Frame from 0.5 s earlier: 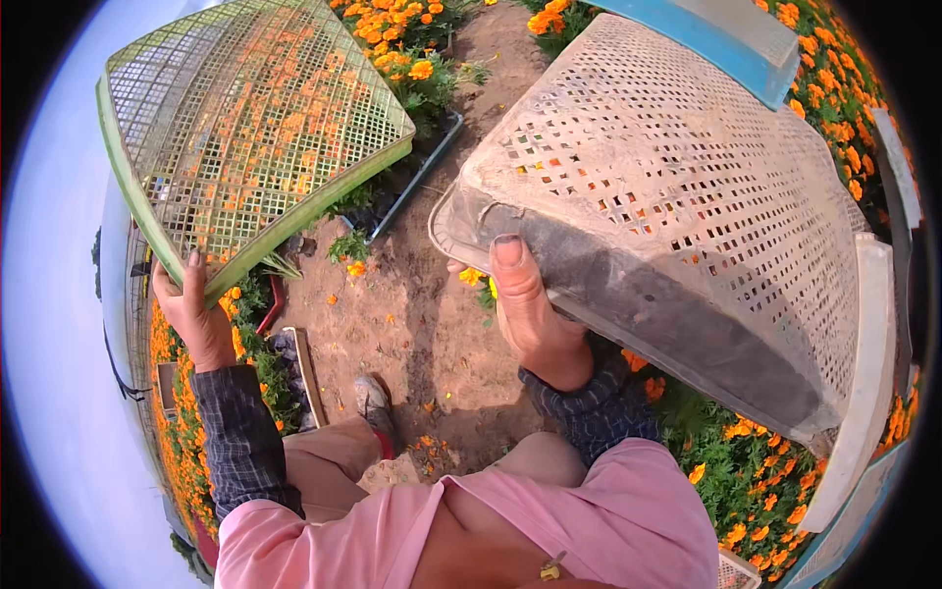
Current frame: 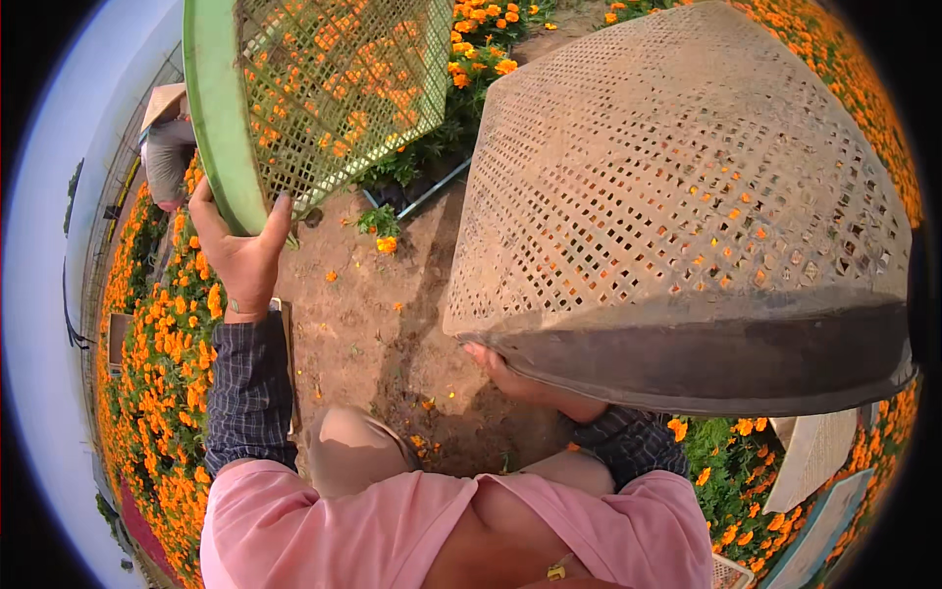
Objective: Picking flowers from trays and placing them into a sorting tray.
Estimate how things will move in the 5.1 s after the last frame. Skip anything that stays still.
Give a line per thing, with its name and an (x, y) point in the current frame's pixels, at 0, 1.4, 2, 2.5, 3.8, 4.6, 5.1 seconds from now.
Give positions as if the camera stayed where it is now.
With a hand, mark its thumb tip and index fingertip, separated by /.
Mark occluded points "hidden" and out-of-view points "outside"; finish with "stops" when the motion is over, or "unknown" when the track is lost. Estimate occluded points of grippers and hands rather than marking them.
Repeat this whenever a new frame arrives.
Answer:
green plastic mesh tray: (324, 81) (472, 334) (462, 362) (466, 365) (442, 348) (491, 327) (483, 330)
single-bloom marigold plant: (381, 227) (381, 227) (429, 208) (405, 189) hidden hidden hidden
potted orange marigold plant: hidden hidden hidden hidden (630, 286) (431, 437) (415, 434)
left hand: (285, 195)/(223, 169) (374, 335)/(380, 328) (408, 188)/(408, 186) (412, 194)/(409, 199) (355, 380)/(356, 377) (410, 351)/(411, 339) (446, 390)/(454, 383)
right hand: (493, 367)/(479, 348) (586, 323)/(593, 295) (535, 334)/(533, 317) (538, 324)/(549, 317) (601, 311)/(596, 289) (579, 380)/(588, 373) (645, 367)/(659, 355)

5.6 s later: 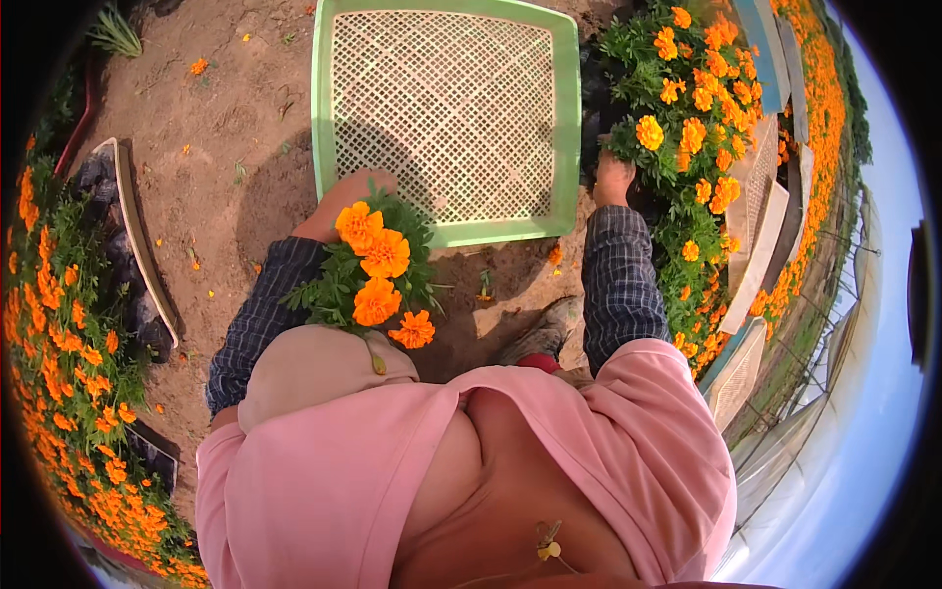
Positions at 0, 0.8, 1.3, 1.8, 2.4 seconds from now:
potted orange marigold plant: (651, 135) (404, 179) (336, 196) (339, 186) (286, 211)
potted orange marigold plant: hidden hidden (663, 100) (667, 112) (342, 162)
left hand: (387, 202)/(394, 184) (384, 152)/(397, 146) (347, 157)/(352, 157) (341, 140)/(348, 137) (390, 104)/(405, 117)
right hand: (610, 156)/(614, 146) (413, 208)/(401, 174) (606, 98)/(613, 102) (620, 80)/(632, 78) (399, 149)/(392, 124)

